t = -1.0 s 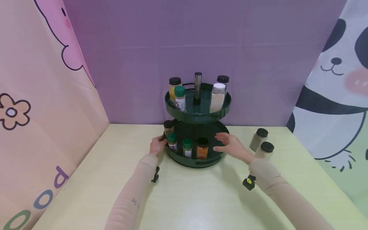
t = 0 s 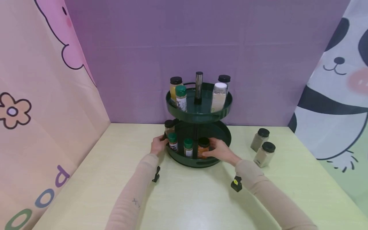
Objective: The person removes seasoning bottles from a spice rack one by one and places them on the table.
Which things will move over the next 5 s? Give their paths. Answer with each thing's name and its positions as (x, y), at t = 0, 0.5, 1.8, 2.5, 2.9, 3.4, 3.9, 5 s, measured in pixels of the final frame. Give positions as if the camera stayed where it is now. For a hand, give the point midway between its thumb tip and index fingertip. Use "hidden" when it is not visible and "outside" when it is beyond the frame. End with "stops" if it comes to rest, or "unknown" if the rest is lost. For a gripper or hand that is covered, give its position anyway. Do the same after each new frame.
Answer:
orange spice jar with black lid: (203, 148) (203, 148) (203, 148) (205, 147) (209, 144) (216, 140) (225, 136) (243, 134)
right hand: (204, 146) (202, 146) (202, 148) (204, 145) (207, 142) (214, 138) (224, 134) (242, 133)

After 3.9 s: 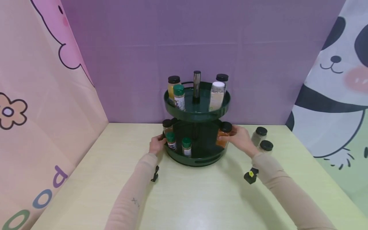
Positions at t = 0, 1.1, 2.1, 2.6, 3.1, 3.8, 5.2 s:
orange spice jar with black lid: (224, 135) (241, 133) (241, 136) (242, 138) (242, 139) hidden (244, 139)
right hand: (222, 133) (240, 132) (243, 135) stops

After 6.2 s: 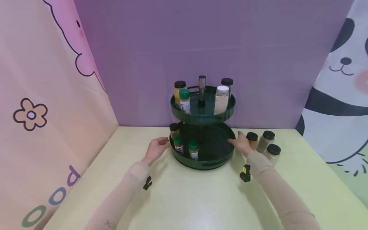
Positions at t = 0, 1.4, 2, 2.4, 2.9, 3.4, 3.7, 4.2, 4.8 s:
brown spice jar with black lid: (175, 132) (175, 132) (175, 132) (175, 132) (174, 132) (174, 131) (175, 130) (174, 127) (168, 124)
left hand: (170, 140) (168, 133) (174, 130) (178, 131) (178, 130) (178, 131) (178, 130) (177, 126) (171, 122)

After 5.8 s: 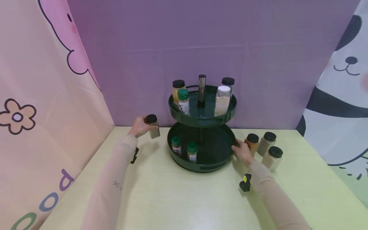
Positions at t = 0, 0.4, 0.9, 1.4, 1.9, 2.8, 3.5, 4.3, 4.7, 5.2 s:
brown spice jar with black lid: (153, 127) (149, 128) (145, 131) (143, 134) (141, 136) (140, 139) stops
left hand: (156, 123) (151, 125) (146, 128) (145, 131) (144, 132) (141, 136) (141, 138) (140, 138) (140, 136) (141, 126)

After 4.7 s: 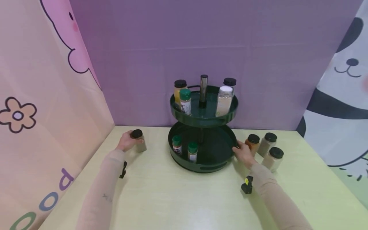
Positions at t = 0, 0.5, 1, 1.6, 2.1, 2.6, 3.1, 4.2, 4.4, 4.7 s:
small green-capped bottle of reddish seasoning: (177, 145) (177, 145) (177, 145) (177, 145) (177, 145) (177, 145) (177, 144) (178, 141) (177, 138) (175, 135)
left hand: (140, 136) (142, 126) (154, 123) (169, 132) (177, 139) (179, 142) (180, 145) (181, 139) (180, 137) (178, 133)

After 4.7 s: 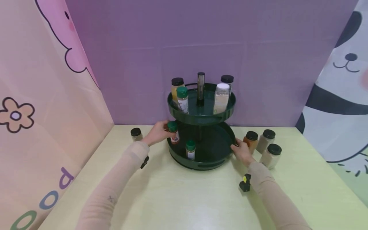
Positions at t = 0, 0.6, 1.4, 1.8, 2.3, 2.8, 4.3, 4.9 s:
small green-capped bottle of reddish seasoning: (174, 133) (168, 132) (156, 134) (152, 137) (144, 140) (139, 142) (133, 148) (131, 151)
left hand: (176, 131) (171, 129) (159, 131) (155, 134) (146, 137) (142, 138) (135, 145) (134, 148)

